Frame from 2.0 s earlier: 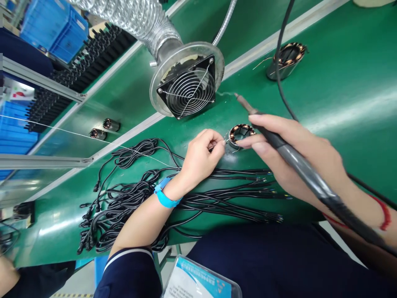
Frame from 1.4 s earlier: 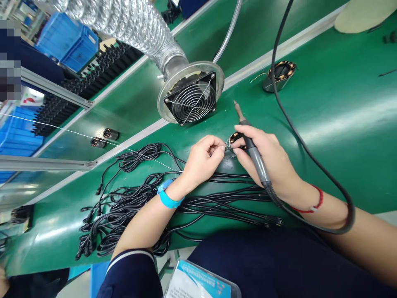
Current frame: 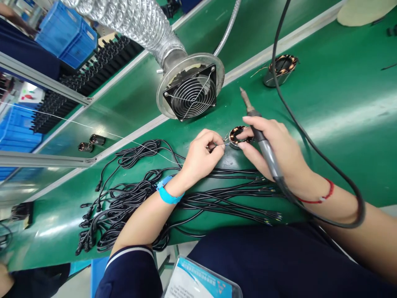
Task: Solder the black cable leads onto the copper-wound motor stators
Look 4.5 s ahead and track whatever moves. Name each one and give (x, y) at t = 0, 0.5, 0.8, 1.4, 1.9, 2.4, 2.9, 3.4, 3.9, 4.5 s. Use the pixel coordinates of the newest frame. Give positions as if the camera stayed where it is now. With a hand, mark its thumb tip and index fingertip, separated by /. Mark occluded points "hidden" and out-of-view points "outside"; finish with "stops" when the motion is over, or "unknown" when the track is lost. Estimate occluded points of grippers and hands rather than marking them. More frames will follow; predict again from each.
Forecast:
grey soldering iron: (262, 139) (301, 179) (296, 179) (289, 170) (251, 139) (257, 132) (249, 142) (249, 140) (262, 129) (297, 136)
copper-wound motor stator: (239, 137) (241, 137) (241, 137) (241, 137) (237, 137) (239, 137) (240, 143) (240, 143) (226, 141) (175, 129)
left hand: (220, 147)/(221, 149) (221, 147)/(222, 150) (221, 146)/(222, 150) (221, 145)/(223, 149) (222, 145)/(224, 148) (228, 147)/(223, 135) (223, 145)/(217, 148) (230, 136)/(223, 148) (205, 132)/(205, 138) (163, 147)/(163, 153)
right hand: (240, 143)/(236, 118) (266, 168)/(265, 166) (261, 169)/(262, 167) (258, 162)/(255, 150) (238, 139)/(226, 125) (243, 140)/(234, 118) (237, 147)/(227, 127) (235, 144)/(227, 129) (243, 134)/(239, 112) (281, 140)/(258, 130)

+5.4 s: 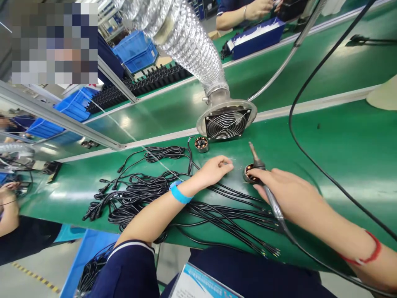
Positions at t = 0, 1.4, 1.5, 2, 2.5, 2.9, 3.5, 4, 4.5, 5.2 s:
grey soldering iron: (265, 184) (269, 175) (269, 176) (310, 177) (306, 178) (294, 182) (288, 183) (308, 200) (303, 202) (303, 203)
copper-wound motor stator: (252, 173) (255, 175) (255, 175) (262, 169) stops
bundled black cable: hidden hidden hidden (163, 180) (168, 178) (168, 178) (170, 177) (164, 178) (167, 177) (168, 176)
left hand: (232, 167)/(231, 169) (241, 179)/(241, 184) (250, 183)/(246, 189) (249, 191)/(244, 190) (252, 188)/(243, 184) (260, 170)/(248, 187) (269, 190)/(251, 193) (242, 165)/(241, 168) stops
right hand: (259, 181)/(250, 175) (252, 179)/(252, 164) (252, 179)/(251, 164) (280, 171)/(282, 155) (272, 174)/(279, 156) (260, 177)/(269, 158) (259, 184)/(265, 167) (282, 188)/(285, 179) (274, 189)/(274, 182) (276, 191)/(277, 181)

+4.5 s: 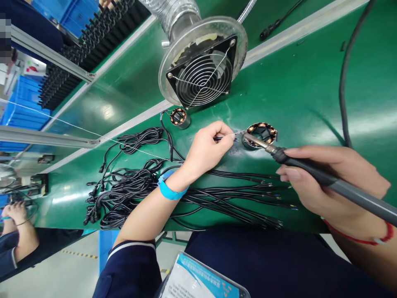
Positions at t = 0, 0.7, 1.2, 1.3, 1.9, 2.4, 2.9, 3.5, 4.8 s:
grey soldering iron: (324, 178) (324, 179) (312, 172) (312, 161) (283, 136) (309, 143) (344, 193) (338, 196) (276, 152)
left hand: (231, 135)/(230, 141) (232, 135)/(232, 140) (232, 133)/(231, 139) (232, 133)/(231, 138) (237, 135)/(232, 139) (236, 146)/(235, 151) (236, 144)/(235, 149) stops
right hand: (277, 164)/(278, 153) (280, 165)/(281, 152) (272, 161)/(275, 132) (273, 153)/(270, 125) (251, 138)/(251, 108) (273, 134)/(273, 107) (295, 175)/(295, 168) (296, 177)/(295, 168) (253, 150)/(252, 126)

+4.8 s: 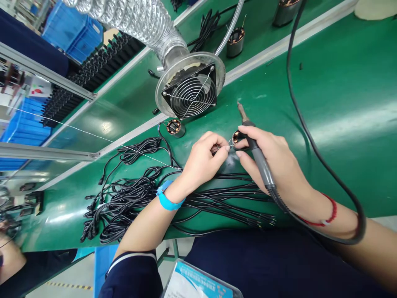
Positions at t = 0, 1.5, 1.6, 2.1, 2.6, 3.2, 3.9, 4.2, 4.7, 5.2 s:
grey soldering iron: (257, 151) (313, 203) (313, 204) (314, 202) (303, 178) (264, 147) (251, 146) (257, 152) (252, 158) (260, 145)
copper-wound motor stator: (241, 139) (244, 141) (244, 141) (244, 141) (244, 141) (241, 141) (242, 146) (245, 153) (246, 156) (245, 148)
left hand: (225, 147)/(226, 152) (229, 156)/(231, 162) (229, 157)/(231, 161) (229, 156)/(231, 161) (230, 156)/(231, 160) (232, 153)/(234, 156) (222, 148)/(219, 153) (233, 152)/(224, 154) (226, 151)/(219, 156) (226, 145)/(225, 157)
right hand: (239, 151)/(235, 131) (277, 190)/(278, 188) (276, 192)/(277, 191) (279, 186)/(280, 186) (267, 169)/(267, 145) (246, 147)/(236, 132) (239, 152)/(227, 136) (242, 158)/(232, 140) (237, 157)/(230, 146) (237, 150)/(238, 130)

